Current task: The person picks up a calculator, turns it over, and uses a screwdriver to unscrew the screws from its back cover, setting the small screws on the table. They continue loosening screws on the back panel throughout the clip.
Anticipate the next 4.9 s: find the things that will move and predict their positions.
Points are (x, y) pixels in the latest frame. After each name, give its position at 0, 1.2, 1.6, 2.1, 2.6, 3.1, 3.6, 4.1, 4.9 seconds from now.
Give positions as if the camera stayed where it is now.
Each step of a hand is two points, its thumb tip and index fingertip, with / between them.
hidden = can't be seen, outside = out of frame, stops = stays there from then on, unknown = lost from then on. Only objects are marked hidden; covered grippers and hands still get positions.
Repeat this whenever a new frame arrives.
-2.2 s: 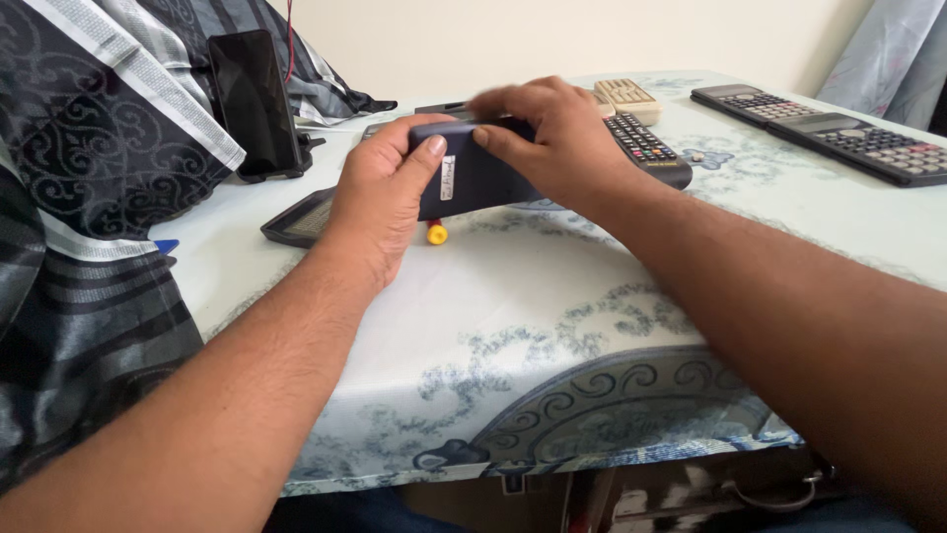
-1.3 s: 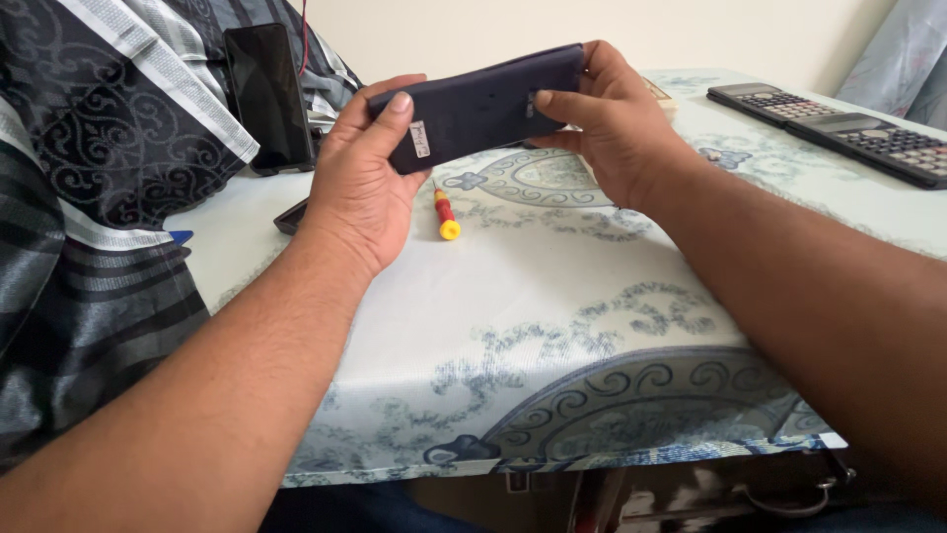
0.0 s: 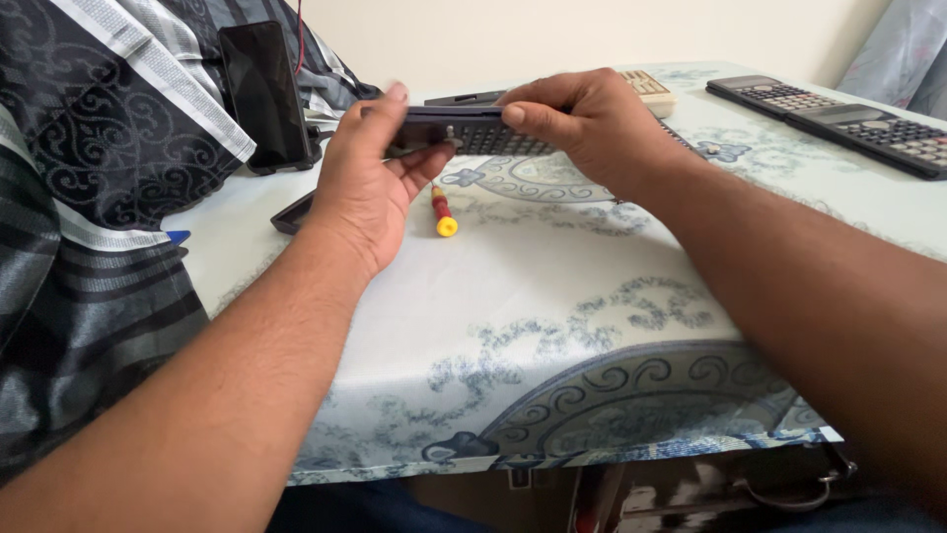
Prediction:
dark blue scientific calculator: (471, 129) (438, 126) (439, 125) (458, 128) (435, 106) (418, 105) (437, 72) (510, 170) (467, 194)
left hand: (391, 88)/(401, 110) (378, 84)/(377, 117) (352, 86)/(347, 69) (391, 98)/(381, 74) (421, 121)/(419, 99) (374, 132)/(385, 86) (404, 86)/(418, 84) (484, 157)/(493, 173) (450, 172)/(462, 170)
right hand: (502, 115)/(497, 109) (484, 130)/(479, 100) (500, 127)/(493, 105) (497, 116)/(484, 91) (469, 144)/(479, 118) (512, 102)/(487, 90) (613, 5)/(580, 16) (629, 53)/(614, 67) (630, 201)/(608, 201)

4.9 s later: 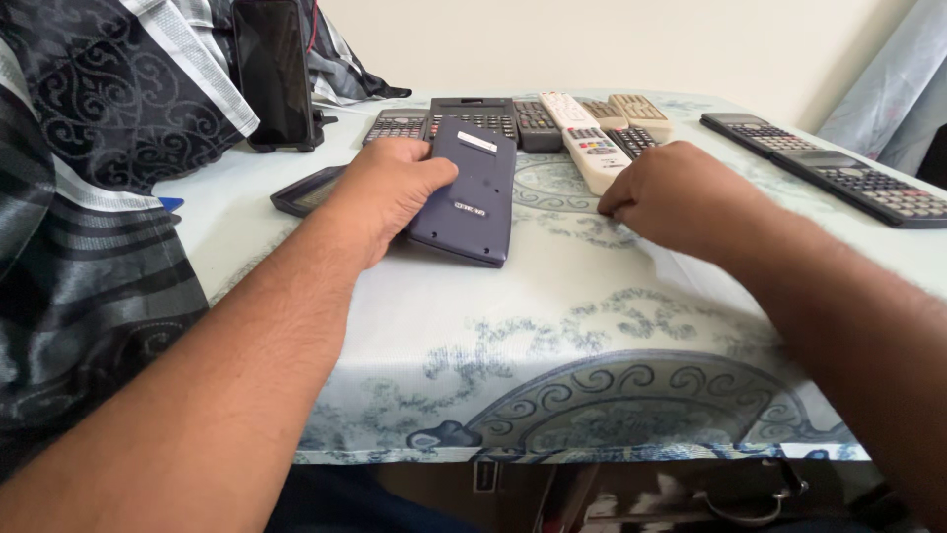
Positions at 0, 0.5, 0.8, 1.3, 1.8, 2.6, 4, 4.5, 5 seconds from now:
dark blue scientific calculator: (468, 192) (475, 216) (475, 220) (482, 224) (486, 234) (480, 224) (476, 203) (453, 189) (440, 156)
red and yellow screwdriver: hidden hidden hidden hidden hidden (425, 183) hidden hidden (543, 182)
left hand: (455, 169)/(465, 168) (464, 190)/(468, 175) (467, 194)/(462, 173) (459, 197)/(467, 160) (506, 222)/(480, 189) (420, 196)/(414, 183) (434, 241)/(461, 202) (433, 220)/(456, 177) (375, 148)/(391, 165)
right hand: (623, 214)/(602, 212) (627, 206)/(596, 188) (590, 227)/(569, 223) (551, 223)/(533, 222) (564, 126)/(559, 123) (554, 140)/(550, 139) (525, 218)/(485, 173) (516, 194)/(497, 162) (517, 154)/(493, 111)

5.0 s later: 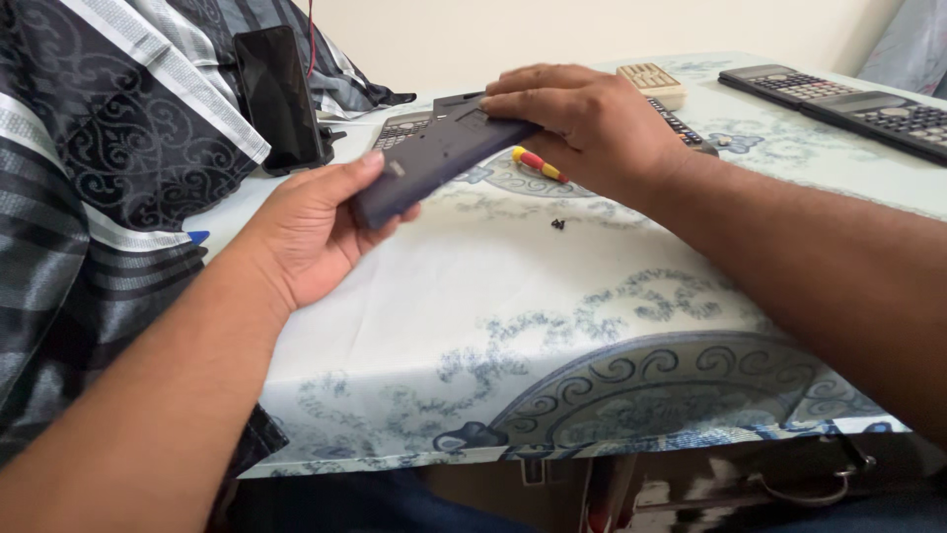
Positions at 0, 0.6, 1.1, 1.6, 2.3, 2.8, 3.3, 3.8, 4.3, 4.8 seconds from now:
dark blue scientific calculator: (441, 155) (447, 183) (449, 186) (456, 186) (481, 179) (492, 177) (475, 145) (463, 158) (449, 175) (454, 167)
left hand: (375, 156)/(394, 170) (410, 203)/(418, 170) (416, 196)/(422, 169) (433, 188)/(428, 144) (470, 195)/(469, 165) (477, 170)/(467, 160) (380, 145)/(396, 165) (370, 158)/(377, 167) (374, 169)/(390, 176) (397, 163)/(399, 156)
right hand: (517, 143)/(486, 103) (509, 153)/(493, 141) (509, 159)/(495, 145) (495, 171)/(479, 152) (506, 187)/(499, 165) (509, 169)/(497, 143) (545, 97)/(523, 105) (526, 131)/(508, 106) (520, 133)/(499, 155) (530, 140)/(511, 134)

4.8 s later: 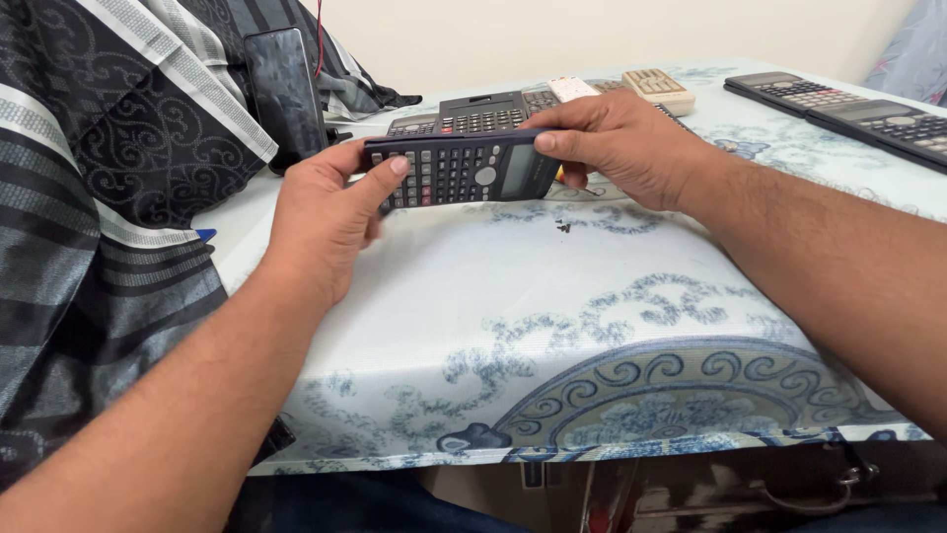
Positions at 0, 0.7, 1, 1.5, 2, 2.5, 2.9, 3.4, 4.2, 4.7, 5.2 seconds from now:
dark blue scientific calculator: (462, 167) (480, 182) (480, 173) (465, 157) (461, 189) (468, 190) (465, 186) (472, 193) (456, 212) (485, 207) (489, 203)
left hand: (406, 162)/(408, 156) (462, 218)/(478, 165) (435, 182)/(452, 151) (365, 143)/(394, 168) (412, 181)/(411, 151) (423, 179)/(430, 160) (411, 175)/(427, 154) (444, 197)/(448, 171) (391, 185)/(413, 174) (463, 217)/(452, 184) (481, 237)/(459, 203)
right hand: (538, 141)/(519, 135) (545, 180)/(561, 161) (546, 155)/(530, 138) (545, 166)/(521, 121) (517, 161)/(506, 139) (517, 162)/(504, 139) (526, 139)/(511, 124) (514, 178)/(503, 162) (554, 147)/(551, 149) (563, 221)/(561, 215) (561, 222)/(557, 218)

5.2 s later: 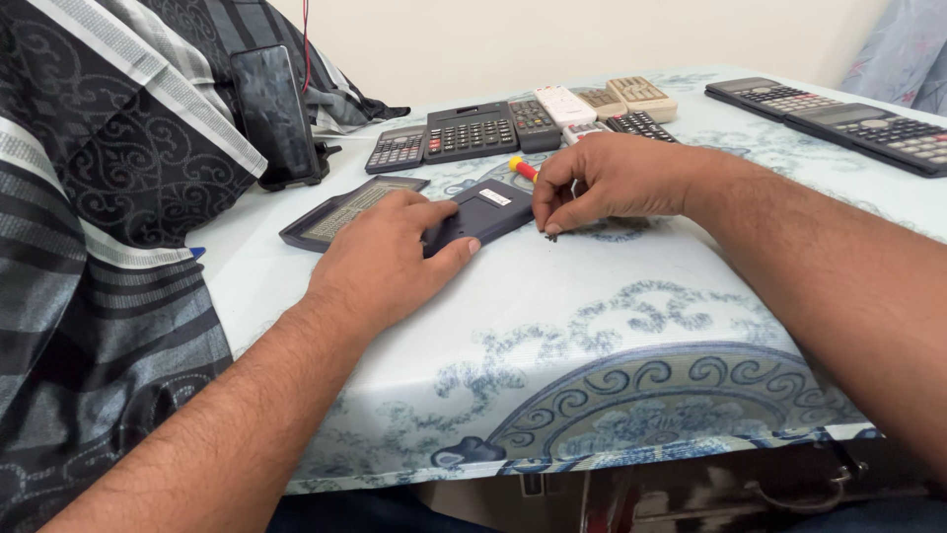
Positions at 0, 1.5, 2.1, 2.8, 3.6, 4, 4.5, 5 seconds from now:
dark blue scientific calculator: (473, 218) (493, 230) stops
red and yellow screwdriver: (527, 172) hidden hidden (557, 167) (567, 171) (559, 101) (552, 99) (529, 187)
left hand: (468, 251)/(445, 215) (519, 199)/(496, 194) (497, 182)/(480, 188) (455, 202)/(451, 205) (444, 174)/(434, 173) (458, 204)/(449, 200) (464, 190)/(455, 187) (447, 187)/(438, 187)
right hand: (548, 232)/(544, 228) (513, 168)/(515, 175) (510, 167)/(510, 172) (546, 181)/(537, 162) (533, 184)/(552, 179) (564, 137)/(565, 106) (529, 149)/(538, 122) (511, 208)/(494, 196)

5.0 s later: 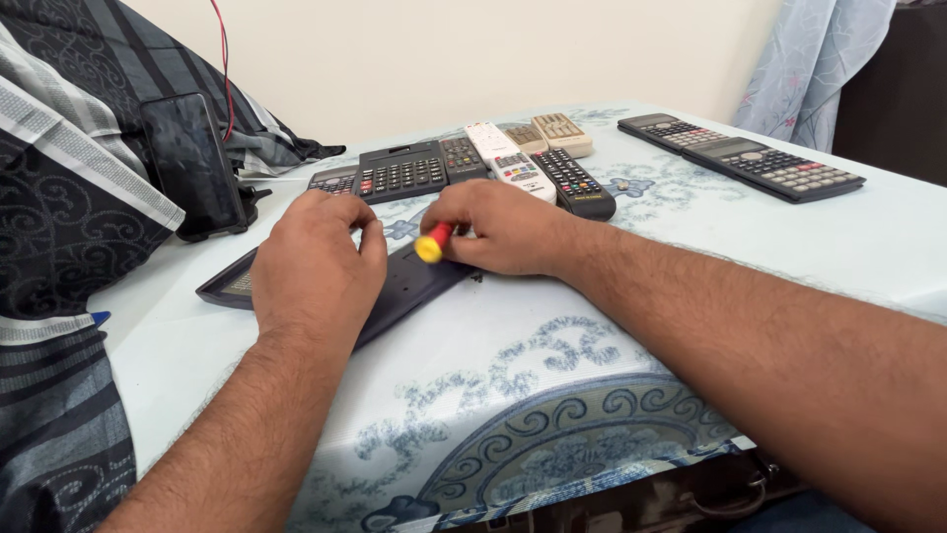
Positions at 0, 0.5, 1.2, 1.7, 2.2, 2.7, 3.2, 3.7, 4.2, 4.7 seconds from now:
dark blue scientific calculator: (407, 287) (407, 287) (407, 287) (407, 287) (385, 283) (400, 282) stops
red and yellow screwdriver: (440, 237) (462, 238) (466, 250) (464, 258) (461, 255) (455, 239) (494, 191) (491, 151) stops
left hand: (373, 230)/(365, 230) (401, 225)/(397, 219) (405, 228)/(404, 223) (411, 232)/(409, 225) (395, 242)/(389, 243) (407, 194)/(403, 199) (410, 211)/(404, 207) stops
right hand: (439, 246)/(423, 235) (421, 227)/(412, 200) (413, 231)/(417, 213) (418, 239)/(412, 218) (424, 266)/(424, 247) (404, 248)/(422, 233) (445, 207)/(457, 199) (474, 159)/(470, 146) (467, 152)/(470, 147) (460, 154)/(465, 148)

